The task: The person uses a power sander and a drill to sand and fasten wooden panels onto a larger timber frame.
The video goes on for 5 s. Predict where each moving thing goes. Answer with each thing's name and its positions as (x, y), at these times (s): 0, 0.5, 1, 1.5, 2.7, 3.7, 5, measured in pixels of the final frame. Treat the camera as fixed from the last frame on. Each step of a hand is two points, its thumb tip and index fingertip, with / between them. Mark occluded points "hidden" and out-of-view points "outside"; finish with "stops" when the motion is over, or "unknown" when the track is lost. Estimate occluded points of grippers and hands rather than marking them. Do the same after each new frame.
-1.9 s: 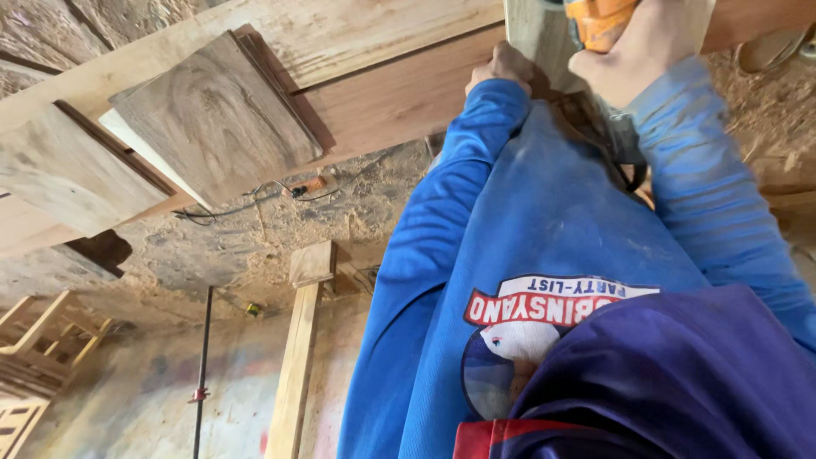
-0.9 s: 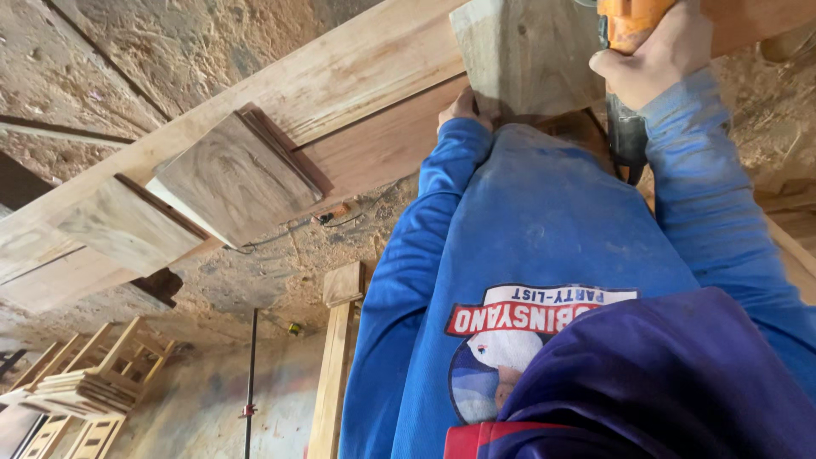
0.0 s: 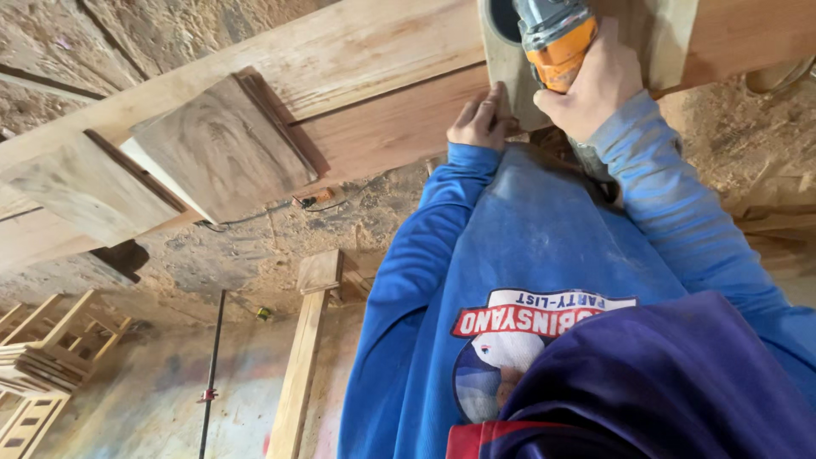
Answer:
orange and black angle grinder sander: (565, 66) (703, 49) (543, 74) (610, 73) (577, 75) (675, 74) (673, 82)
gray-brown wooden panel with pale edges: (587, 45) (575, 51) (571, 37) (575, 40) (573, 44) (560, 49) (561, 52)
left hand: (511, 118)/(499, 82) (500, 122)/(486, 86) (500, 118)/(482, 106) (506, 120)/(492, 120) (508, 120)/(496, 119) (507, 124)/(502, 126) (506, 126)/(498, 131)
right hand: (547, 87)/(594, 38) (667, 57)/(699, 34) (529, 94)/(569, 47) (588, 96)/(641, 37) (559, 93)/(606, 50) (655, 89)/(705, 49) (645, 97)/(705, 54)

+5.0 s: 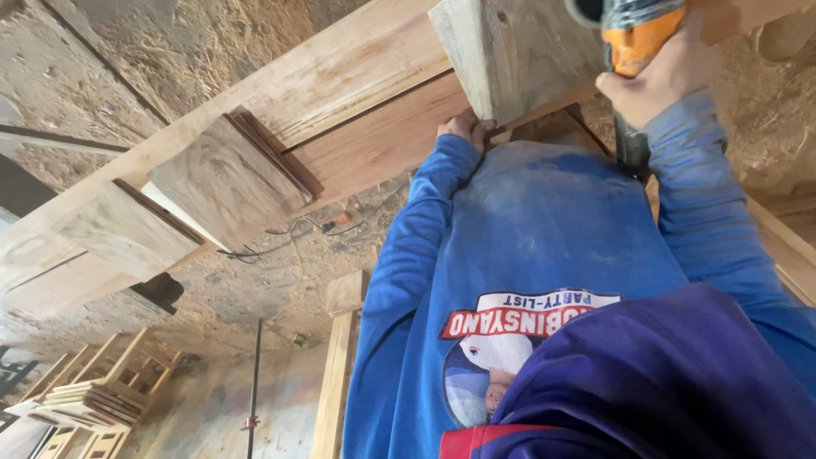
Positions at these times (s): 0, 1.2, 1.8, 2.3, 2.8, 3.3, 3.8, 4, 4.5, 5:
orange and black angle grinder sander: (637, 54) (584, 83) (611, 86) (661, 64) (525, 97) (627, 40) (484, 79) (531, 58) (717, 32) (747, 48)
gray-brown wooden panel with pale edges: (535, 41) (535, 39) (529, 44) (528, 38) (530, 36) (536, 39) (544, 28) (546, 32) (550, 30) (510, 34)
left hand: (490, 121)/(485, 127) (491, 126)/(487, 131) (487, 127)/(479, 133) (484, 127)/(479, 130) (489, 127)/(483, 131) (489, 124)/(483, 129) (494, 128)/(492, 129) (495, 126)/(491, 126) (476, 108)/(462, 106) (460, 74)/(418, 34)
right hand: (613, 73)/(665, 22) (565, 111)/(606, 63) (588, 102)/(635, 56) (630, 82)/(678, 39) (532, 119)/(565, 69) (602, 49)/(637, 14) (485, 98)/(516, 41) (522, 84)/(551, 32) (680, 31)/(729, 4) (723, 51)/(775, 18)

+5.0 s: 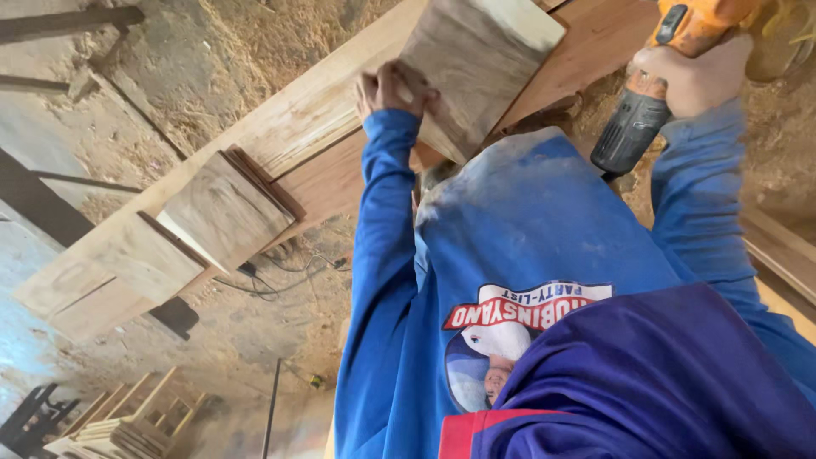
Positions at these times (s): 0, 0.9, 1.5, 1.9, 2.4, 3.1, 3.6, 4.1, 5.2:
orange and black angle grinder sander: (673, 54) (611, 46) (603, 60) (543, 73) (507, 90) (607, 55) (533, 87) (534, 94) (570, 63)
gray-brown wooden panel with pale edges: (474, 64) (403, 110) (455, 70) (471, 79) (530, 54) (515, 64) (514, 76) (510, 81) (507, 78)
left hand: (434, 101)/(394, 70) (412, 169)/(409, 184) (410, 121)/(388, 125) (449, 140)/(430, 142) (489, 126)/(473, 119) (482, 131)/(464, 125) (474, 135)/(461, 136) stops
right hand: (651, 58)/(693, 26) (593, 70)/(603, 38) (586, 78)/(592, 60) (527, 101)/(539, 63) (503, 114)/(526, 73) (590, 71)/(614, 39) (521, 104)/(552, 55) (524, 114)/(557, 64) (550, 85)/(581, 46)

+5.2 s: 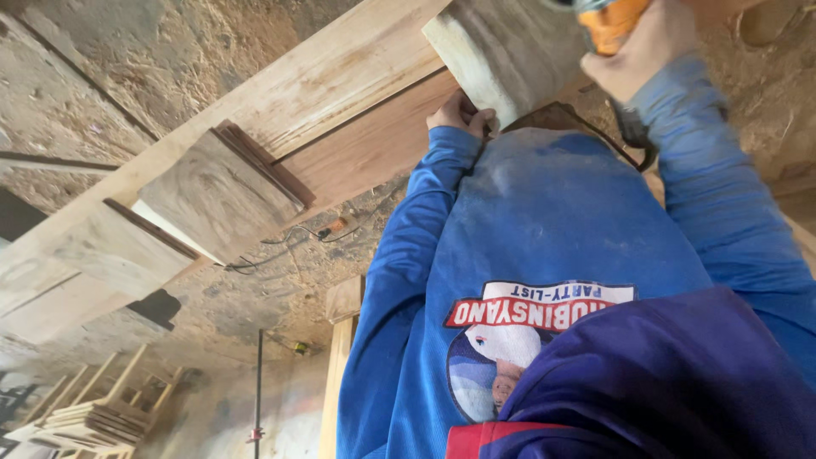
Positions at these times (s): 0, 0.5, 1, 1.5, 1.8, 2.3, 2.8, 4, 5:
orange and black angle grinder sander: (615, 32) (661, 11) (540, 34) (616, 3) outside (580, 21) (525, 41) (586, 15) (719, 30)
gray-brown wooden panel with pale edges: (529, 43) (537, 29) (547, 24) (545, 22) (543, 21) (540, 25) (544, 25) (532, 32) (534, 30)
left hand: (488, 111)/(473, 113) (494, 108)/(475, 110) (495, 106)/(479, 100) (498, 105)/(481, 103) (496, 106)/(478, 107) (495, 105)/(482, 104) (497, 106)/(484, 106) (489, 109)/(474, 114) (525, 107)/(466, 50)
right hand: (588, 56)/(630, 11) outside (533, 57)/(557, 4) (598, 25)/outside outside (566, 30)/outside (518, 60)/(537, 9) (567, 44)/outside (696, 41)/outside

